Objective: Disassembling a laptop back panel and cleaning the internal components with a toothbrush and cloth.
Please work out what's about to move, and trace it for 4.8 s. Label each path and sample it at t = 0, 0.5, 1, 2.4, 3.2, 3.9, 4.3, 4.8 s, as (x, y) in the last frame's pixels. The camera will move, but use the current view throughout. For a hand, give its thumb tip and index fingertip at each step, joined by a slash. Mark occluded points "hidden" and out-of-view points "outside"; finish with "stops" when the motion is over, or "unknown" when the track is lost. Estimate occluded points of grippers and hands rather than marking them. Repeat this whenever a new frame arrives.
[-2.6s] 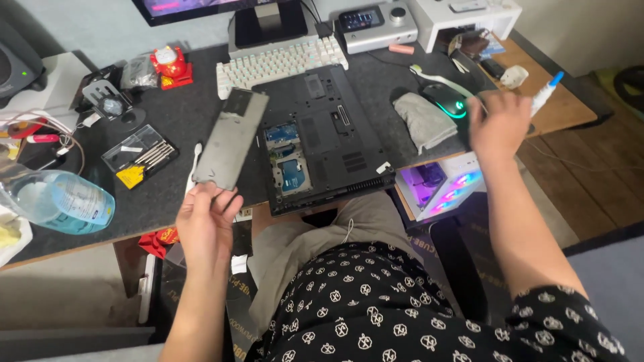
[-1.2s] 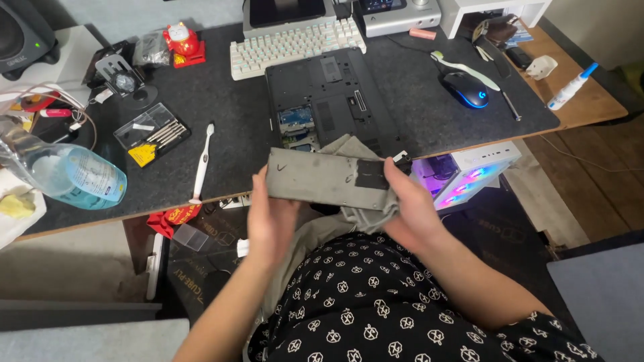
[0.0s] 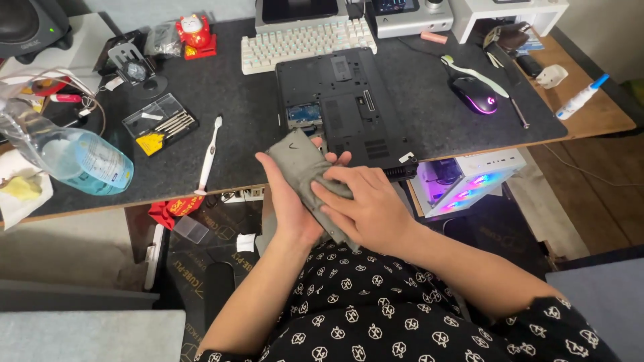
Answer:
gray metal laptop cover panel: (308, 181) (329, 189) (301, 169) (300, 85) (307, 130) (237, 122) (248, 121) (243, 133)
gray cleaning cloth: (337, 201) (328, 135) (347, 212) (339, 121) (314, 122) (417, 85) (425, 111) (440, 109)
left hand: (260, 157)/(319, 139) (271, 137)/(321, 136) (255, 128)/(317, 129) (245, 70)/(267, 80) (277, 89)/(317, 91) (241, 88)/(245, 95) (264, 121)/(231, 107) (249, 135)/(215, 115)
right hand: (325, 207)/(313, 187) (333, 144)/(324, 116) (334, 186)/(320, 174) (336, 109)/(347, 109) (302, 116)/(299, 90) (429, 59)/(438, 60) (426, 105)/(433, 88) (425, 166)/(423, 148)

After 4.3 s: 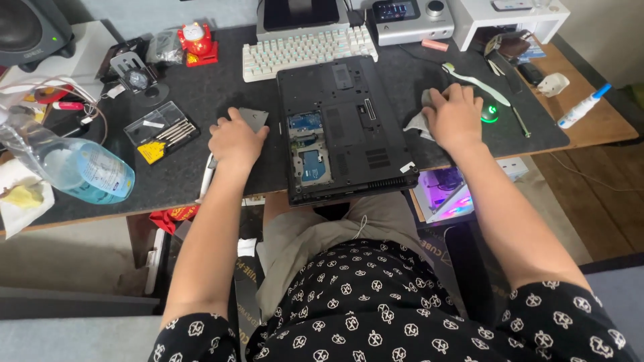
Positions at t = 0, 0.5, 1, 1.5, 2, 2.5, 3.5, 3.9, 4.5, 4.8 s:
gray metal laptop cover panel: (249, 129) (244, 142) stops
gray cleaning cloth: (425, 119) (439, 119) stops
left hand: (264, 129)/(231, 115) (249, 144)/(215, 124) (319, 233)/(278, 215) (298, 203)/(264, 206) (292, 202)/(266, 209) (317, 246)/(276, 218) (309, 215)/(269, 208) (316, 233)/(269, 220) (313, 211)/(268, 211) (307, 213)/(268, 211)
right hand: (426, 112)/(433, 95) (424, 175)/(422, 157) (360, 220)/(380, 198) (373, 189)/(398, 187) (379, 194)/(404, 189) (388, 239)/(408, 230) (369, 218)/(399, 195) (373, 230)/(401, 199) (365, 198)/(392, 182) (363, 203)/(394, 184)

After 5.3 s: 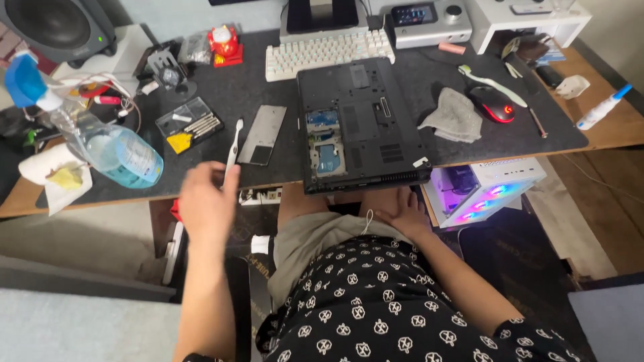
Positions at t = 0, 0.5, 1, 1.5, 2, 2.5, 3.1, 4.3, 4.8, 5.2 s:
gray metal laptop cover panel: (262, 135) (262, 135) (262, 135) (258, 131) (233, 132) (227, 128) (222, 124) stops
gray cleaning cloth: (453, 117) (453, 117) (453, 117) (453, 117) (453, 117) (453, 117) (453, 117) (453, 117) (453, 117) (441, 105)
white toothbrush: (233, 151) (232, 123) (287, 134) (222, 131) stops
black laptop: (360, 123) (360, 123) (360, 123) (360, 123) (360, 123) (360, 123) (360, 123) (360, 123) (356, 125) (355, 139)
clear screwdriver set case: (189, 125) (189, 125) (189, 125) (189, 125) (184, 115) (185, 113) (183, 106) stops
left hand: (235, 169)/(222, 172) (234, 159)/(230, 162) (292, 150)/(277, 155) (265, 154)/(234, 139) (223, 154)/(200, 135) (216, 150)/(194, 133) (237, 147)/(223, 127) (302, 187)/(295, 197) (315, 166)/(333, 182) (357, 197)/(388, 210)
right hand: (373, 210)/(402, 186) (374, 208)/(400, 187) (374, 206)/(400, 187) (375, 206)/(400, 188) (375, 206)/(401, 187) (375, 206)/(401, 187) (375, 207)/(401, 188) (416, 201)/(416, 203) (447, 134)/(454, 120) (440, 122)/(442, 114)

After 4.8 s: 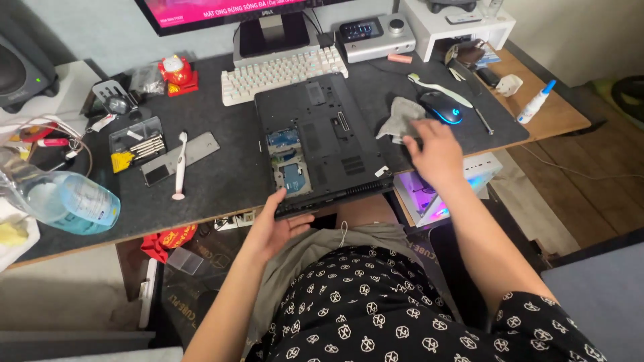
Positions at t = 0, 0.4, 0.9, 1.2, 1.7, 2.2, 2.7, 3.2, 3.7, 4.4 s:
gray cleaning cloth: (401, 119) (397, 114) (391, 101) (391, 101) (391, 101) (391, 101) (391, 101) (385, 95) stops
black laptop: (320, 141) (320, 156) (320, 160) (314, 161) (317, 160) (316, 162) (310, 161) (307, 164) (301, 166) (301, 166)
left hand: (282, 188)/(304, 200) (327, 214)/(361, 222) (290, 174)/(329, 192) (309, 185)/(344, 195) (273, 177)/(315, 199) (295, 199)/(330, 204) (285, 199)/(313, 202) (265, 206)/(286, 202) (256, 216)/(292, 225) (191, 189)/(161, 200)
right hand: (407, 140)/(412, 126) (400, 129)/(401, 121) (418, 145)/(418, 136) (395, 161)/(396, 143) (396, 231)/(405, 179) (393, 210)/(423, 153) (412, 145)/(409, 126) (406, 117)/(378, 102) (392, 119)/(389, 98) (357, 233)/(350, 227)

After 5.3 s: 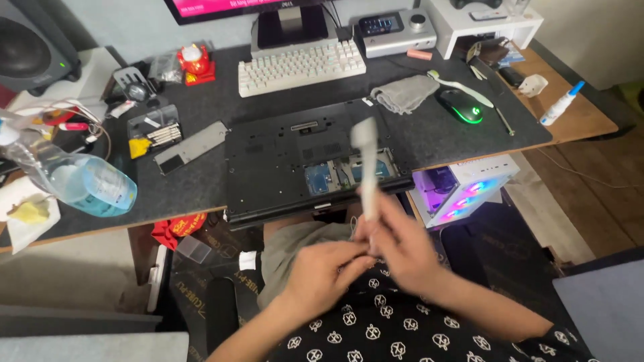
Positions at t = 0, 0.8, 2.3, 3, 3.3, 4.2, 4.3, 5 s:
white toothbrush: (368, 186) (366, 168) (344, 168) (348, 166) (323, 173) (322, 179) (347, 173) (403, 171)
left hand: (370, 262)/(372, 252) (241, 213)/(231, 196) stops
right hand: (368, 226)/(357, 192) (385, 191)/(376, 181) (364, 190)/(352, 176) (360, 185)/(354, 176) (349, 192)/(332, 180) (345, 194)/(334, 183) (373, 192)/(365, 192) (423, 191)/(415, 178)

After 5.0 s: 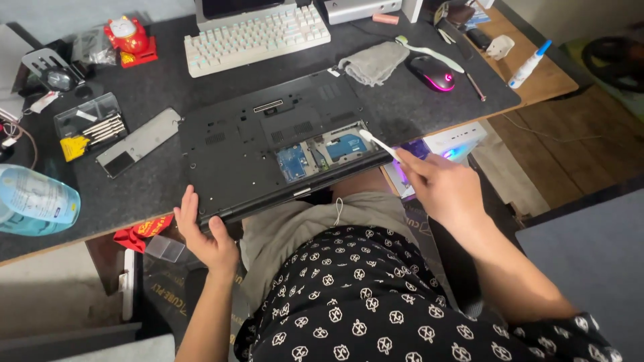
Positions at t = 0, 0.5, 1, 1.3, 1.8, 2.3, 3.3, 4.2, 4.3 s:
white toothbrush: (385, 149) (381, 137) (393, 149) (392, 165) (319, 190) (349, 39) (345, 46) (358, 35) (355, 37)
right hand: (406, 168)/(397, 156) (402, 160)/(393, 145) (411, 171)/(405, 157) (412, 191)/(407, 174) (346, 214)/(334, 197) (377, 76)/(361, 48) (359, 61)/(353, 53) (367, 45)/(369, 36) (369, 48)/(373, 38)

